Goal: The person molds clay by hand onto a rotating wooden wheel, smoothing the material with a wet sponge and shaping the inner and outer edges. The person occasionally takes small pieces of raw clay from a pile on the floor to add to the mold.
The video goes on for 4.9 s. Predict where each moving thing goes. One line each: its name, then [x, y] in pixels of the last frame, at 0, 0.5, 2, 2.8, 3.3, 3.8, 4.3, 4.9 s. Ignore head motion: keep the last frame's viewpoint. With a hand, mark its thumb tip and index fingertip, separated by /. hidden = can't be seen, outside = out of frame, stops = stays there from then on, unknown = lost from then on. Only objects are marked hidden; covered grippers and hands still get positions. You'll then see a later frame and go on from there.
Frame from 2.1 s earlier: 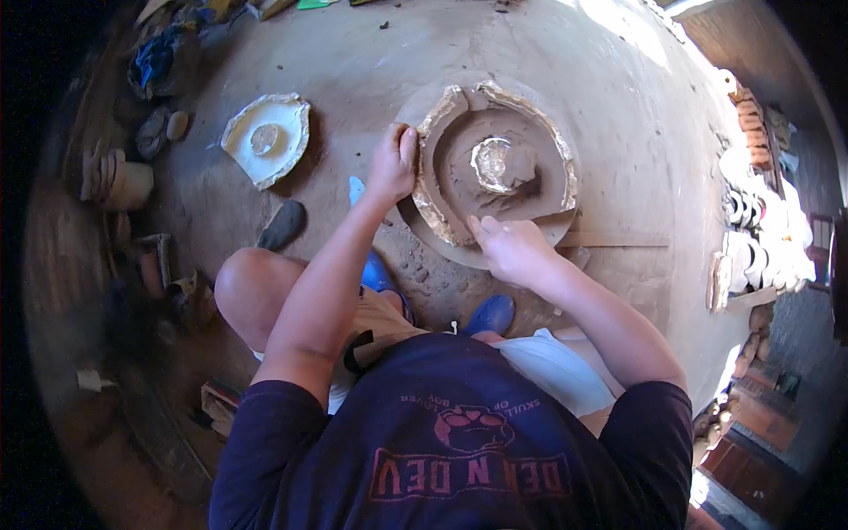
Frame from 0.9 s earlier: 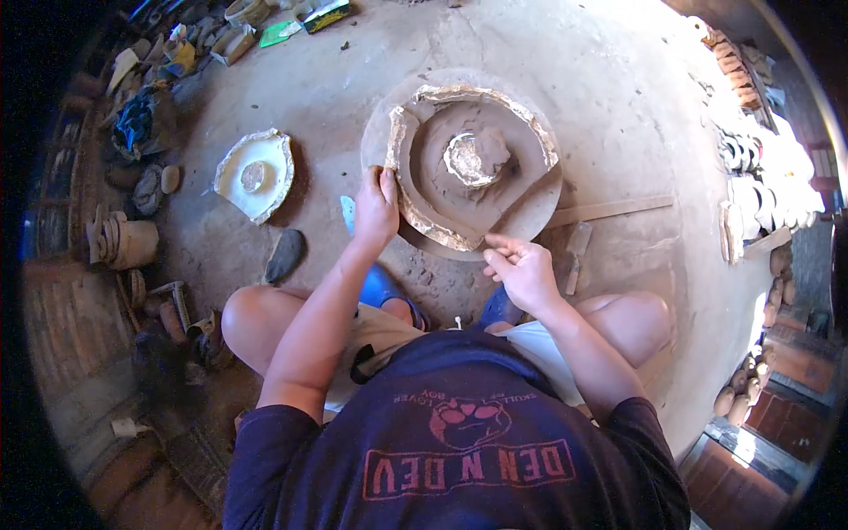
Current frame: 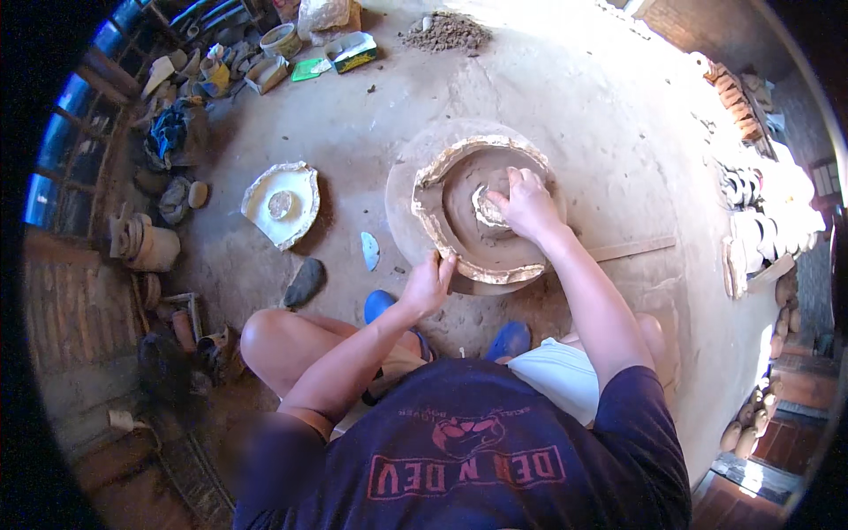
clay-lined plaster mold: [482, 212] [504, 196] [504, 196] [457, 191] [500, 194] stops
piece of brown clay: [501, 193] [480, 273] [616, 264] [552, 267] [511, 269] [553, 286] [556, 287] [525, 262]
left hand: [449, 254]/[442, 256] [472, 236]/[492, 276] [601, 251]/[594, 187] [407, 165]/[403, 168] [525, 227]/[543, 236] [543, 289]/[567, 211] [538, 313]/[568, 198] [542, 246]/[526, 188]
right hand: [494, 193]/[514, 170] [472, 276]/[488, 256] [634, 270]/[621, 262] [692, 317]/[670, 321] [561, 318]/[582, 241] [599, 295]/[585, 211] [594, 275]/[575, 210] [573, 252]/[540, 209]

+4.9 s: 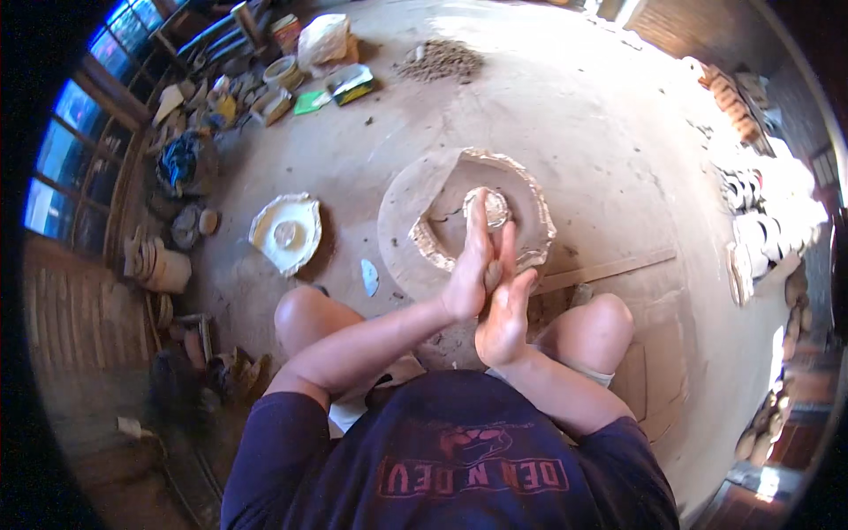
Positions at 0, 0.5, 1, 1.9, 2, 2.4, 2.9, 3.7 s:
clay-lined plaster mold: [482, 212] [482, 212] [485, 217] [489, 221] [487, 221] [485, 226] stops
piece of brown clay: [493, 277] [468, 255] [438, 235] [433, 227] [431, 227] [425, 221] [428, 225] [428, 230]
left hand: [498, 259]/[489, 207] [461, 238]/[452, 200] [413, 229]/[398, 216] [411, 217]/[418, 209] [408, 214]/[417, 207] [409, 202]/[417, 201] [413, 190]/[415, 198] [418, 180]/[420, 190]
right hand: [533, 263]/[505, 225] [499, 238]/[482, 215] [436, 225]/[443, 210] [437, 236]/[443, 234] [437, 239]/[443, 233] [437, 240]/[441, 237] [437, 243]/[443, 241] [447, 255]/[449, 255]

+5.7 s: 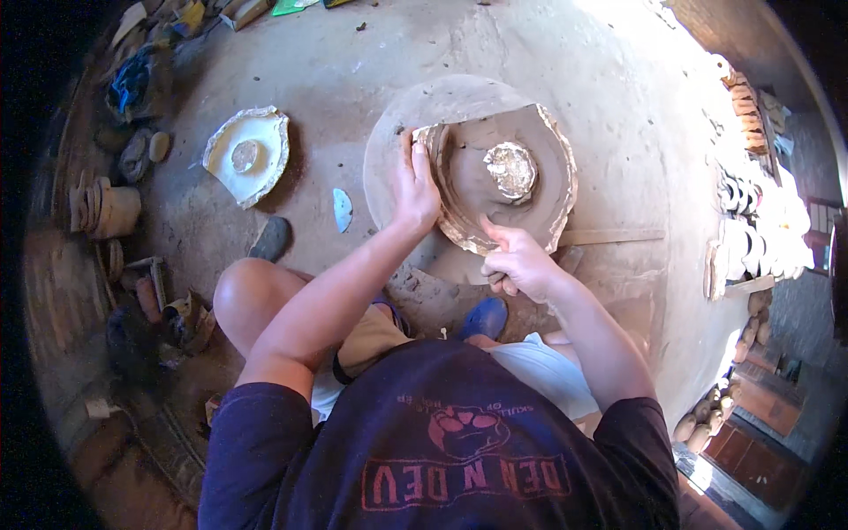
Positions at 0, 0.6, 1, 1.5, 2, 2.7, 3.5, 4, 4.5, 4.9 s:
clay-lined plaster mold: [501, 179] [501, 171] [506, 171] [516, 170] [507, 169] [499, 182] [504, 186] [496, 184] [517, 197] [450, 163]
left hand: [419, 144]/[416, 127] [430, 187]/[420, 169] [437, 165]/[426, 163] [444, 153]/[432, 149] [477, 198]/[478, 211] [421, 167]/[400, 163] [419, 142]/[406, 137] [422, 115]/[415, 115] [523, 222]/[517, 231] [395, 145]/[373, 123]
right hand: [487, 268]/[487, 224] [447, 202]/[440, 188] [450, 205]/[436, 181] [505, 212]/[508, 186] [473, 224]/[474, 211] [458, 137]/[459, 129] [458, 160]/[459, 163] [478, 236]/[481, 232] [554, 257]/[558, 241] [645, 316]/[637, 321]

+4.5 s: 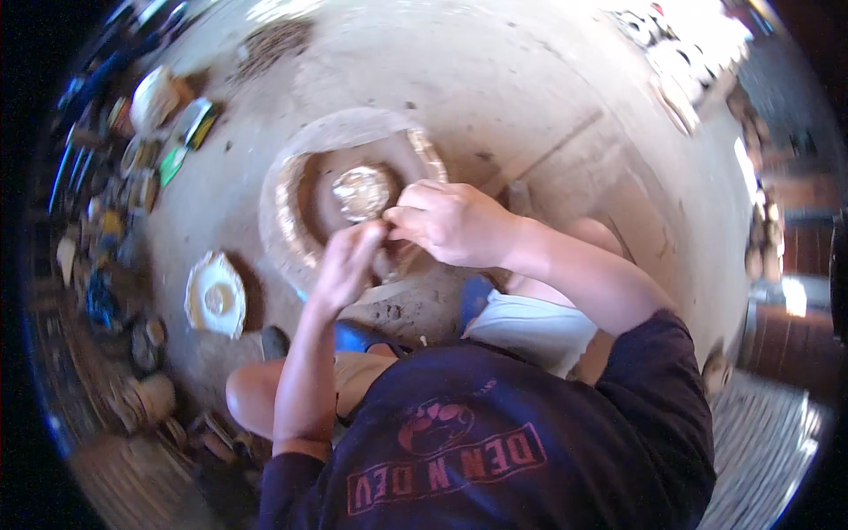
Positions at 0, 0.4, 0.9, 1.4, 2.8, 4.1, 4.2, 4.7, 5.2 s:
clay-lined plaster mold: [358, 205] [338, 205] [332, 212] [357, 210] [343, 213] [359, 206] [361, 205] [355, 204] [352, 195]
small ball of clay: hidden hidden hidden [374, 242] [268, 222] [276, 226] [281, 228] [301, 246] [281, 232]
left hand: [372, 222]/[386, 228] [279, 230]/[260, 224] [284, 239]/[266, 235] [397, 251]/[387, 237] [278, 209]/[268, 221] [289, 212]/[270, 220] [295, 217]/[271, 227] [314, 238]/[290, 245] [292, 218]/[280, 225]
right hand: [407, 231]/[402, 215] [610, 197]/[608, 207] [579, 289]/[581, 285] [579, 190]/[588, 181] [361, 242]/[362, 231] [426, 240]/[418, 221] [428, 249]/[419, 222] [377, 275]/[373, 239] [312, 204]/[313, 198]

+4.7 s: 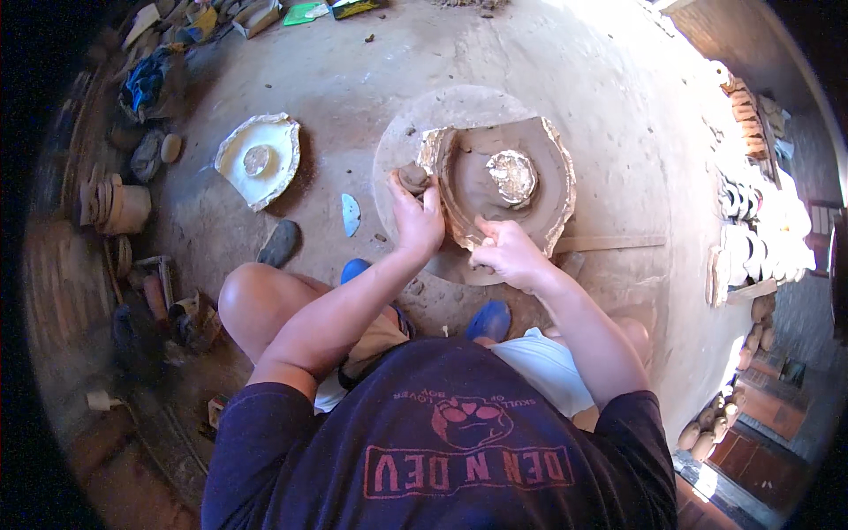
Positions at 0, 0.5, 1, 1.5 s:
small ball of clay: [413, 178] [406, 152] [376, 137] [336, 224]
left hand: [433, 181]/[402, 168] [430, 149]/[408, 145] [395, 129]/[379, 135] [353, 224]/[337, 223]
right hand: [473, 254]/[477, 220] [458, 153]/[456, 148] [501, 231]/[501, 227] [575, 205]/[570, 186]

